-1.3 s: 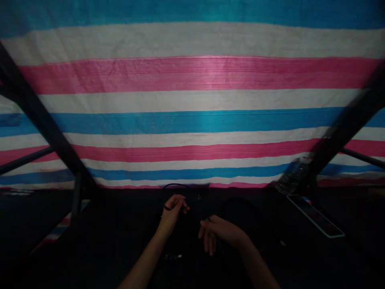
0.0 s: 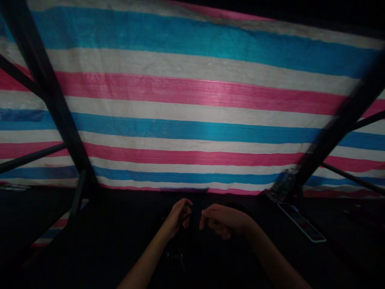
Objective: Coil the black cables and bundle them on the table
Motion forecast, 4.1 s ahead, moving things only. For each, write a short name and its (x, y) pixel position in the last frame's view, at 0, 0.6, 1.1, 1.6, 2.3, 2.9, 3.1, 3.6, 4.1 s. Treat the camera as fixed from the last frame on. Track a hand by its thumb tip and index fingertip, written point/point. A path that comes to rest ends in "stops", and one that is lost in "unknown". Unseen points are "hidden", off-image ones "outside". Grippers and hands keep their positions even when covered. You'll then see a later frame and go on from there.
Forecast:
black cable: (191, 221) (191, 228) (191, 223) (195, 214) (197, 231) (191, 206) (189, 202) (180, 202) (192, 196)
left hand: (185, 199)/(190, 204) (203, 220)/(203, 218) (197, 210)/(197, 218) (180, 194)/(183, 199) (200, 214)/(196, 227) (174, 193)/(174, 204) (180, 196)/(175, 206) (163, 193)/(161, 206) (192, 207)/(189, 217)
right hand: (200, 213)/(203, 230) (196, 228)/(189, 206) (190, 228)/(188, 205) (215, 206)/(214, 209) (200, 224)/(203, 226) (210, 209)/(205, 215) (207, 197)/(202, 203) (198, 209)/(193, 210) (209, 201)/(203, 204)

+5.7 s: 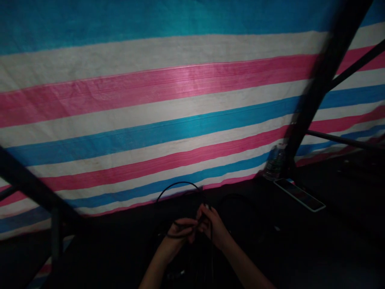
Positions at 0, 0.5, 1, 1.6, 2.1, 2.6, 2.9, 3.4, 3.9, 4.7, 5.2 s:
black cable: (182, 210) (187, 221) (189, 222) (186, 219) (188, 224) (189, 226) (190, 233) (196, 244) (195, 248) (195, 249) (195, 252)
left hand: (192, 230)/(195, 223) (163, 205)/(179, 206) (173, 206)/(172, 201) (168, 204)/(168, 202) (169, 204)/(174, 205) (173, 205)/(169, 223) (179, 207)/(178, 217) (187, 218)/(188, 216) (192, 224)/(193, 227) (192, 225)/(190, 231) (197, 228)/(199, 227)
right hand: (201, 205)/(201, 213) (201, 205)/(204, 214) (199, 206)/(198, 202) (199, 211)/(194, 206) (199, 207)/(193, 207) (198, 206)/(194, 205) (195, 210)/(192, 211) (197, 219)/(202, 230) (191, 229)/(196, 239) (189, 236)/(194, 246) (190, 244)/(192, 252)

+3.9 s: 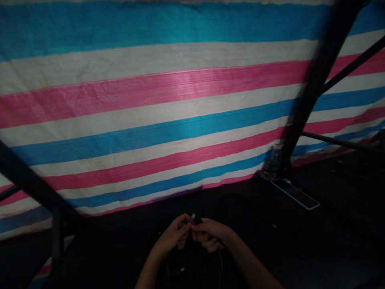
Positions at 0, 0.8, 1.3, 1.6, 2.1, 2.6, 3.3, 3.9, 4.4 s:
black cable: (195, 245) (195, 246) (195, 250) (194, 246) (189, 231) (193, 237) (190, 230) (178, 212) (192, 209)
left hand: (192, 221)/(193, 225) (192, 223)/(190, 229) (197, 226)/(199, 225) (190, 217)/(189, 218) (169, 206)/(169, 207) (174, 222)/(176, 218) (172, 207)/(170, 220) (158, 205)/(155, 222) (182, 210)/(183, 225)
right hand: (191, 227)/(196, 237) (190, 233)/(194, 243) (190, 241)/(192, 249) (189, 229)/(191, 234) (194, 211)/(194, 218) (197, 212)/(194, 215) (196, 217)/(195, 217) (194, 220)/(194, 218) (206, 198)/(208, 210)

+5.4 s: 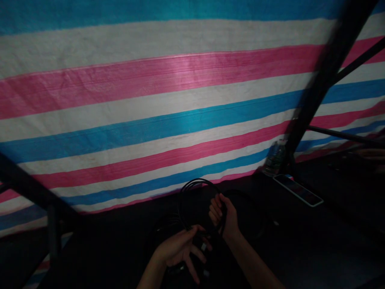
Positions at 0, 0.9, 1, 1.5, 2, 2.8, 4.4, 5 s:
black cable: (202, 209) (190, 206) (188, 211) (192, 218) (199, 248) (204, 270) (237, 211) (239, 217)
left hand: (196, 227)/(206, 233) (180, 209)/(178, 207) (176, 208)/(174, 204) (184, 207)/(181, 208) (190, 215)/(195, 214) (197, 216)/(197, 210) unknown
right hand: (219, 195)/(221, 207) (204, 203)/(206, 210) (201, 204)/(202, 211) (202, 200)/(201, 194) (191, 229)/(187, 229) (189, 255)/(187, 244) (240, 188)/(238, 190) (206, 203)/(204, 208)

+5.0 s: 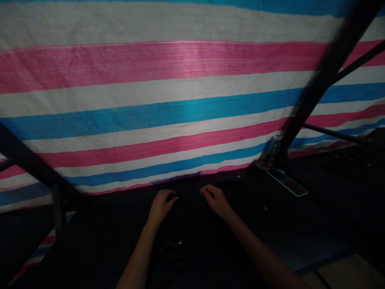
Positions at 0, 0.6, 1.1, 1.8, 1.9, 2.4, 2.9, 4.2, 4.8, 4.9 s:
black cable: (176, 225) (180, 216) (179, 212) (182, 211) (183, 209) (179, 205) (178, 198) (177, 198) (181, 204) (181, 204)
loose black cable bundle: (174, 234) (174, 234) (174, 234) (182, 232) (182, 230) (179, 220) (178, 215) (178, 213) (179, 217) (179, 217)
left hand: (176, 197)/(176, 195) (164, 186)/(169, 191) (170, 191)/(170, 193) (162, 187)/(168, 187) (165, 187)/(172, 192) (161, 185)/(161, 198) (151, 184)/(163, 190) (157, 185)/(160, 189) (163, 186)/(167, 190) (165, 186)/(169, 191)
right hand: (202, 189)/(200, 194) (193, 193)/(189, 192) (195, 189)/(191, 189) (196, 188)/(193, 186) (201, 185)/(193, 188) (193, 189)/(188, 194) (194, 195)/(188, 190) (203, 185)/(198, 192) (193, 194)/(189, 186) (192, 194)/(190, 184)

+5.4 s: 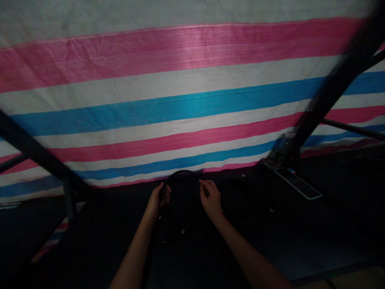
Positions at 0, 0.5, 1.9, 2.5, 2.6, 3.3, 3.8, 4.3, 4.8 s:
black cable: (183, 199) (184, 202) (190, 200) (196, 193) (196, 193) (234, 212) (208, 216) (191, 222) (191, 227)
loose black cable bundle: (179, 215) (178, 219) (170, 234) (179, 221) (179, 221) (183, 211) (181, 210) (180, 206) (180, 206)
left hand: (164, 183)/(169, 191) (166, 184)/(164, 195) (170, 190)/(174, 181) (168, 185)/(180, 197) (167, 184)/(179, 195) (171, 187)/(172, 190) (169, 183)/(170, 182) (186, 196)/(189, 203) (176, 199)/(180, 204)
right hand: (202, 187)/(199, 179) (205, 188)/(203, 186) (207, 188)/(203, 193) (218, 176)/(212, 186) (218, 174)/(213, 184) (271, 178)/(260, 198) (219, 180)/(225, 195) (189, 199)/(195, 208) (197, 207)/(201, 213)

